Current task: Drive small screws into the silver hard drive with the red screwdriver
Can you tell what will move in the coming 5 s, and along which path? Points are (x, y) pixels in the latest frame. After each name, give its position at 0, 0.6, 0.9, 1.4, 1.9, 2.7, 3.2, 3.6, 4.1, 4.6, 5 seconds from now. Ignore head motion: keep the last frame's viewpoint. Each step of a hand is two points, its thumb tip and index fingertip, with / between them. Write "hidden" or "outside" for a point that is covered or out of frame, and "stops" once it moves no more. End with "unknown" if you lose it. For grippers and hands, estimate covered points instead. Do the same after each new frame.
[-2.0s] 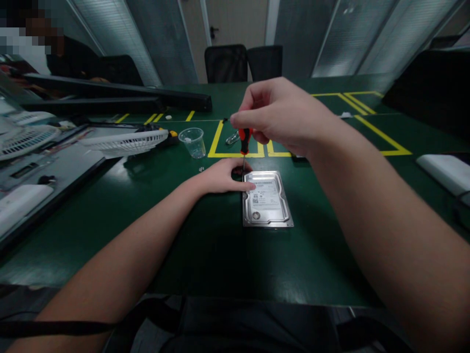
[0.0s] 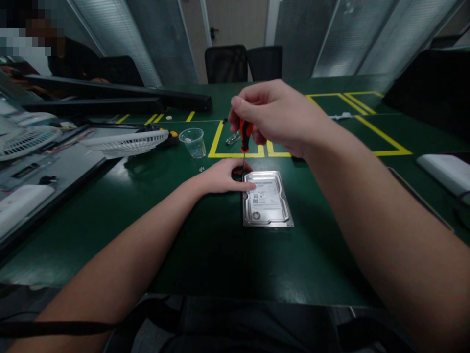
right hand: (229, 103)/(234, 126) (226, 116)/(240, 125) (232, 127)/(239, 119) (227, 111)/(232, 124) (226, 118)/(242, 125) (230, 113)/(228, 120) (228, 120)/(237, 123) (231, 131)/(234, 125) (233, 111)/(225, 125) (231, 124)/(240, 125) (228, 120)/(234, 126)

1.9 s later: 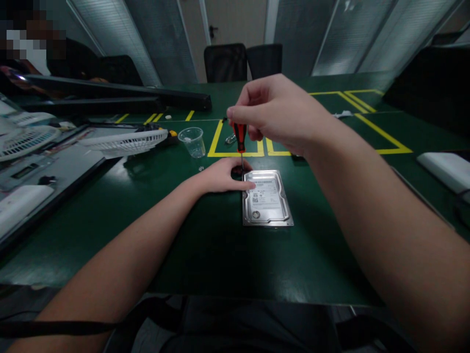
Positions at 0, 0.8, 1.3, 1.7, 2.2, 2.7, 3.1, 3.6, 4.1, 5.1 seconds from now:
right hand: (225, 116)/(240, 123) (229, 112)/(226, 118) (227, 118)/(235, 121) (229, 130)/(233, 124) (232, 109)/(224, 123) (230, 122)/(239, 124) (227, 118)/(233, 124) (230, 109)/(233, 120) (230, 121)/(233, 119) (230, 115)/(240, 122)

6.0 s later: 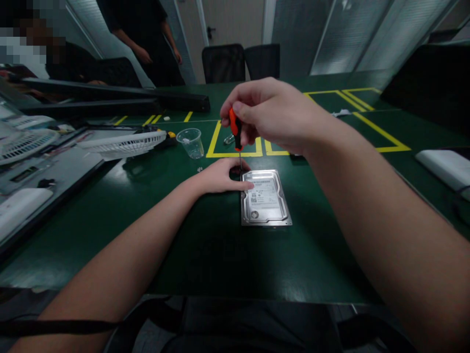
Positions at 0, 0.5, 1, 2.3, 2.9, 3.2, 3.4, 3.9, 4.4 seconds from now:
right hand: (227, 112)/(224, 122) (226, 121)/(238, 120) (229, 130)/(229, 124) (227, 119)/(229, 121) (226, 111)/(226, 121) (226, 121)/(236, 124) (229, 124)/(231, 125) (231, 107)/(225, 120) (225, 122)/(235, 122)

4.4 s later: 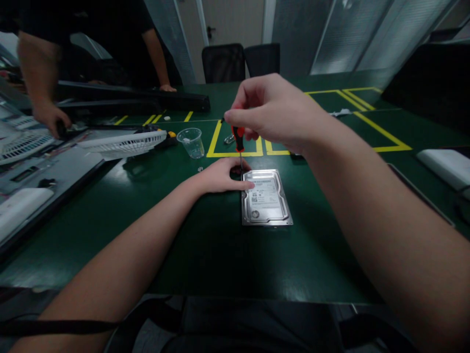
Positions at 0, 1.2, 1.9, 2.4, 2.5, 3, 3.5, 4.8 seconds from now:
right hand: (226, 121)/(235, 121) (226, 116)/(233, 125) (224, 109)/(232, 127) (227, 110)/(225, 120) (226, 112)/(230, 121) (232, 122)/(232, 118) (230, 113)/(225, 120) (230, 112)/(223, 119)

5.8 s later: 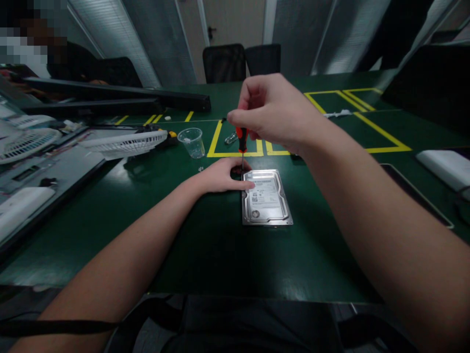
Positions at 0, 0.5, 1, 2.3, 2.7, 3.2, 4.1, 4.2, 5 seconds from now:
right hand: (230, 121)/(241, 119) (226, 117)/(229, 133) (236, 105)/(233, 124) (226, 111)/(226, 124) (226, 115)/(233, 123) (228, 123)/(237, 119) (228, 112)/(241, 122) (228, 113)/(242, 122) (227, 112)/(229, 124)

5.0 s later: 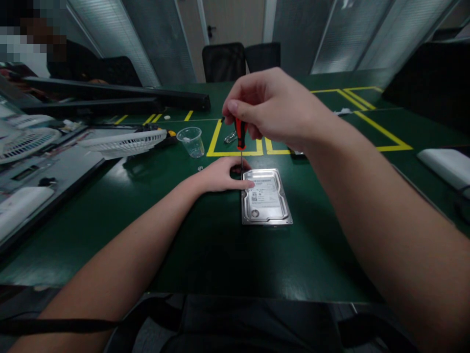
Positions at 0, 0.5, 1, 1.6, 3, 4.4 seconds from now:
right hand: (226, 110)/(228, 122) (236, 104)/(227, 118) (227, 119)/(241, 119) (223, 109)/(229, 120) (223, 114)/(230, 118) (230, 122)/(242, 112)

